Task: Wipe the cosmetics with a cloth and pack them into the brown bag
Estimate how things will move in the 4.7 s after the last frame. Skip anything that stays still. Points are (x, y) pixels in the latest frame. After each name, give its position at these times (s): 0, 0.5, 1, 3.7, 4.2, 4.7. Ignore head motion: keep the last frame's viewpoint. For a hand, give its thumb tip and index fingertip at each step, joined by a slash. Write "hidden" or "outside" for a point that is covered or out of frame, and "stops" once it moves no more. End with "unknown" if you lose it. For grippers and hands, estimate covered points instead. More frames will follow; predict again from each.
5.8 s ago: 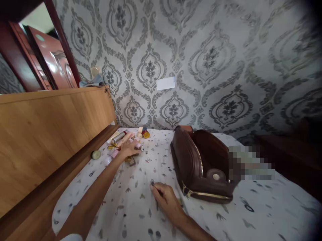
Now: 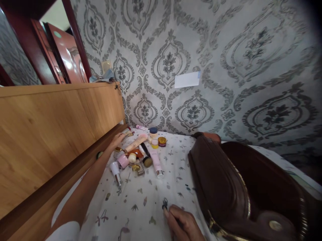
square gold compact with glittery lid: hidden hidden hidden (166, 220) (167, 221) (169, 213)
pink jar: (123, 161) (123, 161) (123, 161) (111, 181) (111, 185) (111, 185)
left hand: (126, 133)/(126, 135) (133, 143)/(132, 138) (124, 155)/(127, 153) (114, 159)/(114, 155) (129, 161)/(128, 162) unknown
right hand: (165, 210)/(173, 230) (163, 211)/(175, 234) (162, 213)/(174, 236) (168, 208)/(164, 200) (169, 208)/(164, 201) (172, 203)/(168, 197)

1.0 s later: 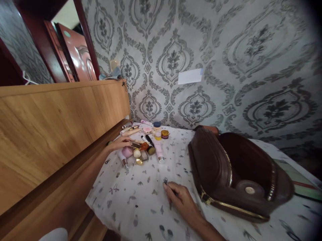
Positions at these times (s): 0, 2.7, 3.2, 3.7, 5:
white wiping cloth: hidden hidden (136, 145) hidden (173, 174)
pink jar: (127, 152) (123, 160) stops
left hand: (132, 143)/(134, 142) (124, 146)/(123, 143) (136, 149)/(135, 150) unknown
right hand: (164, 183)/(173, 200) (169, 177)/(165, 175) (169, 178)/(166, 175) (172, 175)/(169, 173) (175, 178)/(173, 171)

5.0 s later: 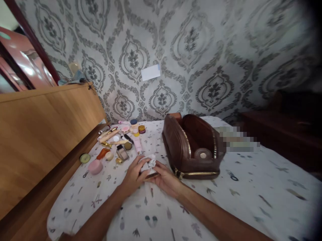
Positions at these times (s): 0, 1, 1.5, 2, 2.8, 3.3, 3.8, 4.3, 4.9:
square gold compact with glittery lid: (150, 171) (151, 169) (153, 165) (151, 163) (148, 165) (151, 162) (151, 158) (146, 160) (144, 164)
white wiping cloth: (150, 163) (142, 159) (141, 159) (139, 159) (137, 156) (138, 158) (138, 155) (133, 155) (134, 159)
left hand: (151, 169)/(153, 160) (145, 160)/(141, 166) unknown
right hand: (151, 165)/(150, 160) (157, 165)/(152, 160) (161, 161)/(155, 157) (158, 159)/(153, 160) (150, 163)/(146, 159) (152, 159)/(148, 156) (153, 161)/(154, 159) (150, 164)/(149, 167) (147, 167)/(151, 171)

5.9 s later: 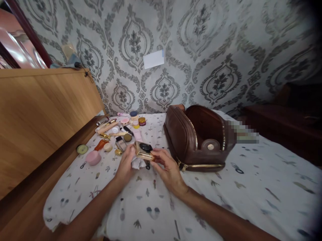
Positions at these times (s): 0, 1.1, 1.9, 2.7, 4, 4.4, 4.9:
square gold compact with glittery lid: (145, 151) (149, 152) (143, 150) (147, 153) (160, 168) (159, 174) (160, 166)
white wiping cloth: (138, 163) (151, 154) (146, 159) (140, 164) (145, 176) (152, 153) (146, 153)
left hand: (138, 146)/(139, 145) (142, 162)/(154, 155) unknown
right hand: (151, 161)/(149, 154) (153, 156)/(153, 155) (154, 160)/(148, 156) (157, 149)/(147, 157) (170, 176)/(167, 167) (167, 183)/(168, 173) (167, 176)/(170, 164)

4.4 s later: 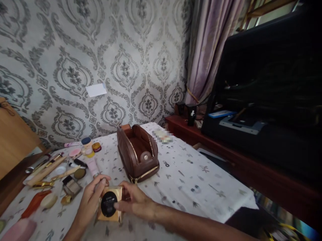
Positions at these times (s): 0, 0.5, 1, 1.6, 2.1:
square gold compact with glittery lid: (110, 204) (111, 194) (114, 183) (116, 187) (117, 177)
white wiping cloth: (102, 184) (98, 186) (104, 204) (105, 211) (105, 201)
left hand: (106, 179)/(108, 180) (99, 173)/(102, 174) (106, 180)/(108, 180) (106, 185)/(106, 181) (102, 180)/(109, 179)
right hand: (113, 210)/(118, 197) (114, 203)/(119, 187) (115, 198)/(120, 172) (113, 210)/(121, 173) (123, 190)/(121, 167)

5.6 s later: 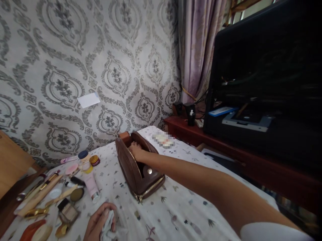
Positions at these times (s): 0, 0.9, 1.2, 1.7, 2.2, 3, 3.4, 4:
white wiping cloth: hidden (105, 233) (99, 231) (71, 200) hidden hidden (99, 200) (95, 203)
round pink compact: (71, 169) (71, 169) (71, 169) (71, 169) (72, 168) (96, 193) (110, 199) (106, 204)

